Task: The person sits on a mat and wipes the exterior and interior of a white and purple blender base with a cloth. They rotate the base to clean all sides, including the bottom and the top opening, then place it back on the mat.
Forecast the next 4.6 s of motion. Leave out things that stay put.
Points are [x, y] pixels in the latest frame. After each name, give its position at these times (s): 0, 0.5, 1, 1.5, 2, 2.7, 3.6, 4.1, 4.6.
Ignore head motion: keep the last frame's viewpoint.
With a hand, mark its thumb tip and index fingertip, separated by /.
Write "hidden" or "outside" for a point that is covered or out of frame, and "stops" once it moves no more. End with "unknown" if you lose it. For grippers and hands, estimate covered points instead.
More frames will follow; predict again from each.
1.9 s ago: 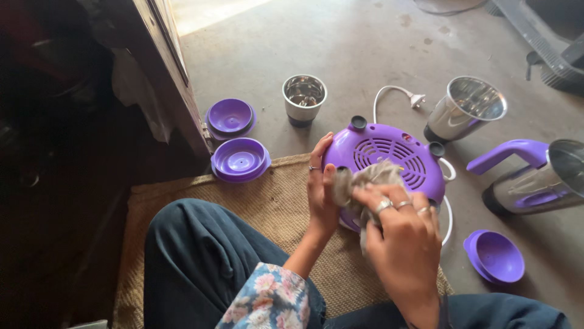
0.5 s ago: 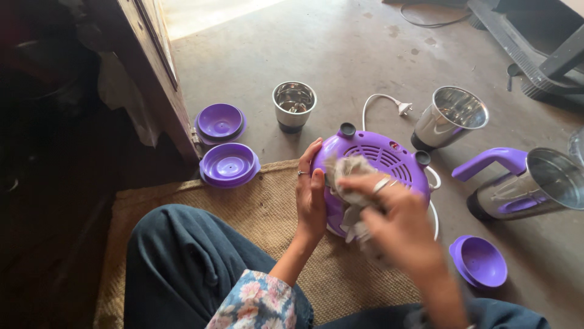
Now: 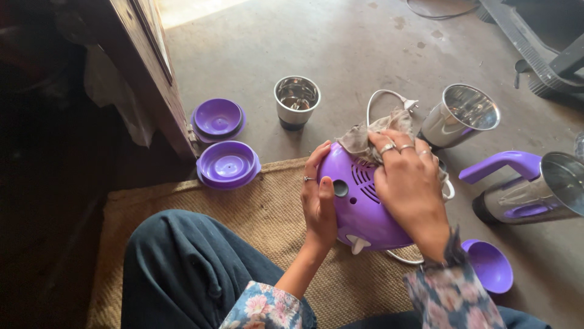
beige cleaning cloth: [379, 139] [380, 181] [469, 179] [372, 172] [473, 250] [437, 215] [361, 177] [315, 231] [371, 166]
left hand: [328, 178]/[327, 147] [326, 181]/[327, 149] [329, 180]/[329, 150] [324, 183]/[325, 149] [329, 179]/[329, 148] [328, 178]/[328, 146] [318, 171]/[325, 147] stops
right hand: [385, 166]/[374, 135] [410, 211]/[375, 182] [494, 185]/[484, 150] [366, 221]/[357, 187] [505, 293]/[490, 267] [421, 233]/[442, 213] [349, 198]/[358, 172] [309, 250]/[313, 229] [366, 170]/[361, 148]

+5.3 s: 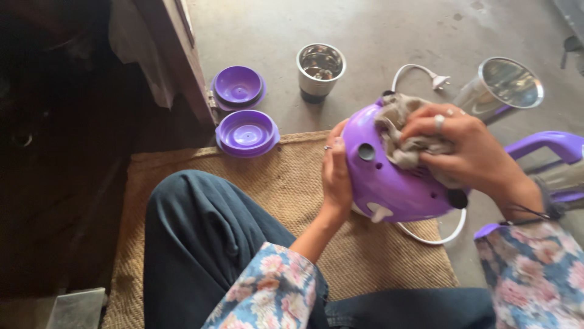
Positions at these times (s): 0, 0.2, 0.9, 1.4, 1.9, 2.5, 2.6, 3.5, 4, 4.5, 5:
white and purple blender base: [403, 163] [402, 161] [402, 164] [396, 159] [392, 161] [394, 158] [397, 159] [399, 172] [364, 210] [385, 205] [383, 201]
beige cleaning cloth: [403, 131] [447, 152] [364, 128] [455, 154] [379, 136] [456, 150] [473, 170] [410, 250] [398, 260] [404, 227] [413, 152]
left hand: [335, 140]/[351, 122] [334, 139]/[351, 121] [333, 135]/[348, 116] [329, 135]/[344, 117] [325, 134]/[346, 116] [336, 133]/[346, 118] [334, 131]/[348, 120] [337, 129]/[353, 144] [324, 148]/[320, 177] [370, 142]/[362, 125] [372, 146]/[375, 132]
right hand: [419, 159]/[401, 138] [459, 181]/[444, 162] [357, 133]/[345, 121] [463, 183]/[449, 160] [379, 143]/[369, 121] [462, 173]/[451, 153] [478, 184]/[472, 167] [410, 224]/[415, 208] [408, 236]/[403, 227] [405, 237]/[410, 207] [414, 163]/[417, 142]

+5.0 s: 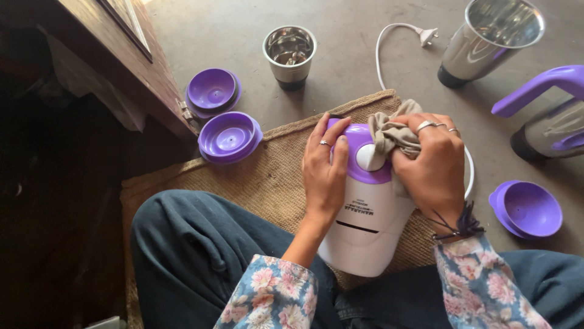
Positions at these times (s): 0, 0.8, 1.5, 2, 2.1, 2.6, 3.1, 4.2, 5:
white and purple blender base: [370, 196] [370, 205] [376, 207] [364, 206] [364, 207] [367, 215] [376, 207] [380, 206] [368, 204]
beige cleaning cloth: [392, 134] [352, 171] [376, 259] [373, 166] [375, 176] [341, 170] [333, 164] [359, 166] [378, 125]
left hand: [343, 138]/[346, 120] [357, 152]/[353, 129] [341, 150]/[350, 133] [337, 146]/[338, 120] [337, 146]/[339, 120] [329, 142]/[340, 126] [323, 125]/[352, 122] [333, 123]/[350, 121] [333, 133]/[325, 120]
right hand: [396, 146]/[394, 122] [356, 197]/[353, 152] [383, 284]/[369, 234] [375, 193]/[377, 149] [375, 210]/[383, 157] [353, 206]/[345, 162] [336, 206]/[329, 178] [329, 195]/[326, 172] [372, 149]/[376, 126]

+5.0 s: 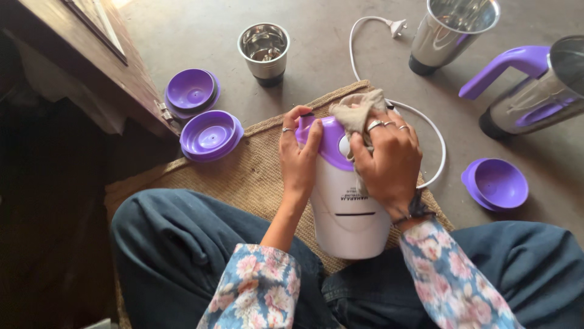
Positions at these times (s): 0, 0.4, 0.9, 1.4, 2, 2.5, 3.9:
white and purple blender base: [354, 187] [353, 180] [343, 187] [344, 190] [353, 196] [345, 192] [371, 188]
beige cleaning cloth: [358, 111] [357, 190] [347, 133] [386, 149] [360, 124] [370, 171] [344, 202]
left hand: [318, 122]/[309, 111] [314, 119]/[311, 109] [306, 120]/[304, 115] [305, 121]/[300, 116] [309, 130]/[311, 119] [304, 124]/[305, 117] [338, 133]/[335, 122]
right hand: [354, 134]/[356, 112] [338, 233]/[350, 205] [356, 159]/[352, 120] [393, 173]/[408, 139] [366, 138]/[356, 108] [356, 218]/[365, 171] [354, 252]/[339, 215]

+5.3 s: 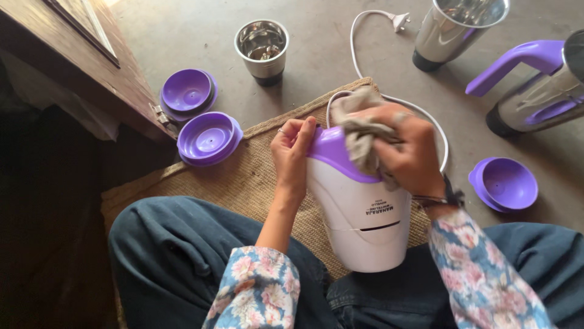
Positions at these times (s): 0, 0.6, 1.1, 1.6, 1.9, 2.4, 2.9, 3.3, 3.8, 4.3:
white and purple blender base: [360, 196] [341, 196] [340, 186] [350, 179] [349, 177] [340, 187] [354, 185] [353, 188] [353, 187] [345, 188]
beige cleaning cloth: [363, 130] [387, 173] [385, 146] [387, 179] [316, 207] [405, 180] [371, 144] [379, 126] [326, 156] [314, 117]
left hand: [309, 122]/[311, 131] [322, 145]/[293, 127] [311, 136]/[293, 124] [307, 135]/[307, 124] [287, 136]/[299, 132] [279, 136]/[282, 132] [325, 131]/[308, 106] [321, 132]/[309, 108] [302, 139]/[310, 116] [292, 134]/[300, 116]
right hand: [377, 139]/[360, 118] [372, 203]/[373, 177] [385, 186]/[391, 151] [368, 219]/[377, 191] [334, 234]/[323, 209] [395, 201]/[393, 176] [383, 181]/[381, 139] [390, 150]/[381, 119] [324, 198]/[319, 158] [312, 149]/[312, 112]

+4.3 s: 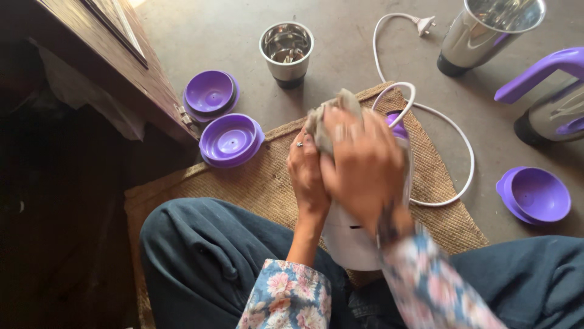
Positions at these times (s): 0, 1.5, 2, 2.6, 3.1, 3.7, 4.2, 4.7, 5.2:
white and purple blender base: [360, 192] [363, 177] [370, 184] [366, 175] [367, 170] [358, 175] [361, 173] [359, 171] [372, 176]
beige cleaning cloth: [330, 119] [404, 126] [410, 173] [389, 101] [381, 190] [368, 116] [374, 114] [374, 114] [389, 173]
left hand: [307, 135]/[316, 117] [329, 132]/[323, 119] [323, 135]/[341, 131] [326, 128]/[318, 107] [325, 134]/[319, 113] [390, 218]/[307, 179] [388, 218]/[312, 173] [380, 213]/[318, 169] [351, 139]/[325, 112]
right hand: [327, 151]/[329, 114] [414, 151]/[416, 118] [407, 208]/[418, 163] [401, 117]/[396, 84] [368, 229]/[365, 190] [378, 127]/[365, 98] [391, 128]/[376, 98] [389, 130]/[378, 98] [374, 212]/[372, 170]

